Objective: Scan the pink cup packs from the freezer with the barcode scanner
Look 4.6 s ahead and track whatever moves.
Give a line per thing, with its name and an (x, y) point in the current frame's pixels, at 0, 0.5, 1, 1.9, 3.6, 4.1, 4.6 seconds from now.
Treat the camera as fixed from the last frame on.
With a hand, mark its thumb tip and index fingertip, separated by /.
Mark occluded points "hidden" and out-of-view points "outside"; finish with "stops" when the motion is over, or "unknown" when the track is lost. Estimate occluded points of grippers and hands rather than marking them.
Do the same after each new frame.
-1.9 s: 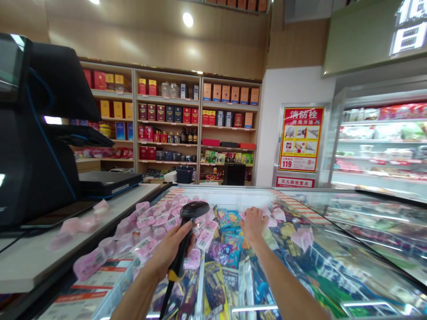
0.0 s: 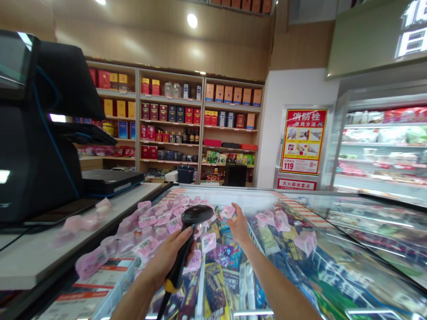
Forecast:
black and yellow barcode scanner: (189, 235) (192, 236) (188, 232) (171, 227) (170, 219) (194, 218) (191, 219)
pink cup pack: (228, 212) (230, 210) (239, 219) (259, 220) stops
left hand: (193, 228)/(196, 241) (195, 231)/(195, 246) (192, 225)/(193, 238) (174, 218)/(182, 222) (170, 210)/(181, 224) (196, 209)/(201, 217) (194, 212)/(198, 221)
right hand: (231, 220)/(231, 204) (233, 218)/(233, 204) (240, 221)/(239, 216) (179, 273)/(178, 245) unknown

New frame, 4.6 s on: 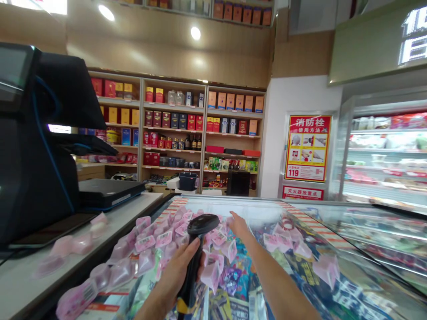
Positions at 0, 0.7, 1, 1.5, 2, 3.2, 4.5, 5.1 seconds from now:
black and yellow barcode scanner: (196, 245) (203, 259) (196, 253) (191, 251) (190, 259) (192, 261) (187, 268) (198, 270)
pink cup pack: (231, 222) (242, 229) (254, 233) (278, 233) (278, 233) hidden hidden hidden
pink cup pack: hidden (231, 250) (231, 250) (231, 250) (238, 245) (255, 237) (271, 237) (271, 237)
pink cup pack: hidden hidden hidden hidden hidden hidden (229, 249) (244, 238)
left hand: (199, 237)/(203, 247) (206, 254)/(210, 263) (200, 247)/(204, 254) (195, 244)/(201, 249) (195, 250)/(200, 260) (198, 252)/(201, 265) (193, 259)/(196, 275) (203, 264)/(203, 282)
right hand: (233, 223)/(231, 213) (245, 237)/(244, 221) (256, 237)/(257, 228) (257, 236)/(257, 225) (237, 250)/(237, 236) (256, 241)/(256, 232) (236, 242)/(233, 244) (252, 236)/(249, 240)

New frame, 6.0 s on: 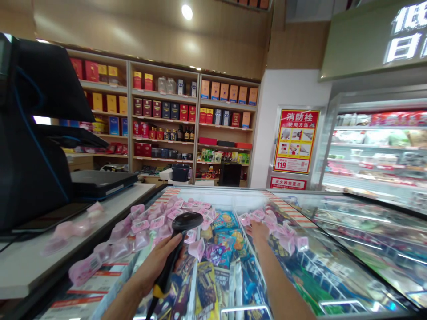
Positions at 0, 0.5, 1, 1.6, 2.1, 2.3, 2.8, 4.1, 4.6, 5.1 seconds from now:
black and yellow barcode scanner: (179, 241) (172, 242) (171, 242) (175, 243) (172, 240) (170, 240) (169, 241) (175, 246) (181, 247) (176, 244)
pink cup pack: (234, 224) (240, 226) (240, 226) (240, 226) (240, 226) (252, 229) hidden hidden hidden hidden
pink cup pack: (206, 223) (206, 223) (210, 218) (214, 217) (220, 220) (231, 219) (251, 216) (254, 219) stops
pink cup pack: (197, 249) (197, 249) (197, 249) (197, 249) (197, 249) (197, 249) (197, 249) (225, 223) (224, 223) (229, 223)
left hand: (184, 234)/(184, 250) (177, 235)/(176, 249) (176, 235)/(175, 250) (180, 236)/(179, 253) (177, 234)/(176, 249) (176, 235)/(176, 247) (173, 235)/(175, 246) (179, 241)/(179, 256) (184, 243)/(185, 255) (181, 238)/(180, 253)

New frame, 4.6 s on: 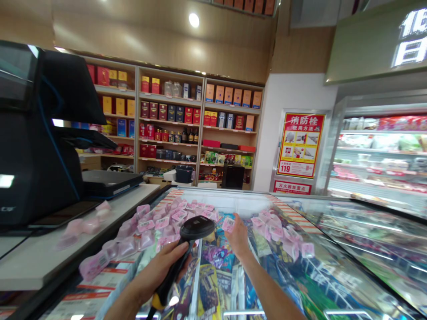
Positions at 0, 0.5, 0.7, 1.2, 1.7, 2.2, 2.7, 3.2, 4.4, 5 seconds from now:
black and yellow barcode scanner: (186, 247) (182, 244) (175, 242) (173, 240) (170, 236) (171, 236) (178, 240) (183, 240) (161, 244) (171, 245)
pink cup pack: (228, 225) (233, 225) (237, 224) (250, 228) (250, 228) (250, 228) (250, 228) (250, 228) hidden hidden
pink cup pack: hidden hidden hidden (215, 216) (215, 216) (216, 217) (219, 218) (221, 219) (248, 222) (248, 222)
pink cup pack: hidden hidden hidden hidden hidden hidden hidden hidden (205, 228) (217, 225)
left hand: (190, 243)/(190, 255) (186, 238)/(185, 253) (180, 236)/(181, 248) (177, 234)/(178, 245) (174, 230)/(175, 244) (175, 229)/(177, 242) (183, 232)/(183, 247) (187, 235)/(186, 252) (167, 238)/(167, 248) (176, 239)/(176, 254)
right hand: (230, 229)/(233, 215) (233, 228)/(236, 218) (237, 227)/(239, 222) (223, 223)/(228, 211) (225, 219)/(233, 209) (214, 221)/(219, 210) (222, 223)/(223, 209) (225, 225)/(225, 208) (202, 231)/(203, 231) (224, 224)/(222, 228)

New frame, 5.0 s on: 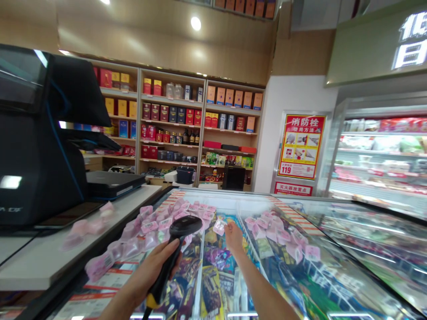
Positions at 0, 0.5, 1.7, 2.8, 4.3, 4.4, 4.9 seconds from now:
pink cup pack: (220, 227) (224, 225) (252, 223) (252, 221) hidden hidden hidden
pink cup pack: hidden hidden hidden (221, 223) (256, 222) (260, 222) (256, 221)
right hand: (227, 225)/(224, 229) (232, 225)/(229, 230) (233, 227)/(235, 219) (229, 220)/(226, 224) (240, 228)/(239, 218) (243, 228)/(244, 218) (220, 224)/(223, 213)

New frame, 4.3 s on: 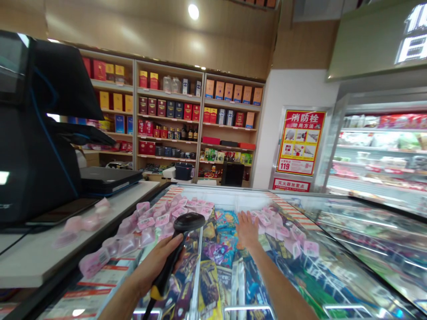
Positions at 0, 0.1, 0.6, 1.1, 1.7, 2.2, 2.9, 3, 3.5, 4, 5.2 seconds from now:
black and yellow barcode scanner: (180, 242) (178, 241) (166, 240) (162, 241) (176, 242) (176, 240) (172, 235) (172, 234) (164, 235) (174, 247) (163, 242)
pink cup pack: hidden hidden (205, 215) (206, 213) (218, 217) (227, 220) (247, 222) (247, 222) (247, 222) (247, 222) hidden
pink cup pack: hidden hidden hidden hidden (208, 207) (208, 207) (208, 207) (208, 207) (209, 208) (216, 222) (250, 220)
left hand: (184, 234)/(184, 248) (183, 234)/(182, 250) (171, 233)/(170, 248) (167, 234)/(168, 249) (181, 235)/(180, 254) (181, 232)/(181, 245) (178, 227)/(178, 243) (176, 227)/(177, 242) (168, 227)/(169, 241) (178, 237)/(177, 253) (172, 234)/(170, 249)
right hand: (237, 224)/(237, 214) (241, 224)/(242, 213) (217, 220)/(221, 209) (208, 218)/(212, 206) (219, 222)/(225, 206) (226, 224)/(229, 214) (226, 218)/(227, 207) (217, 216)/(219, 204) (212, 211)/(212, 206) (222, 226)/(220, 221) (237, 224)/(233, 216)

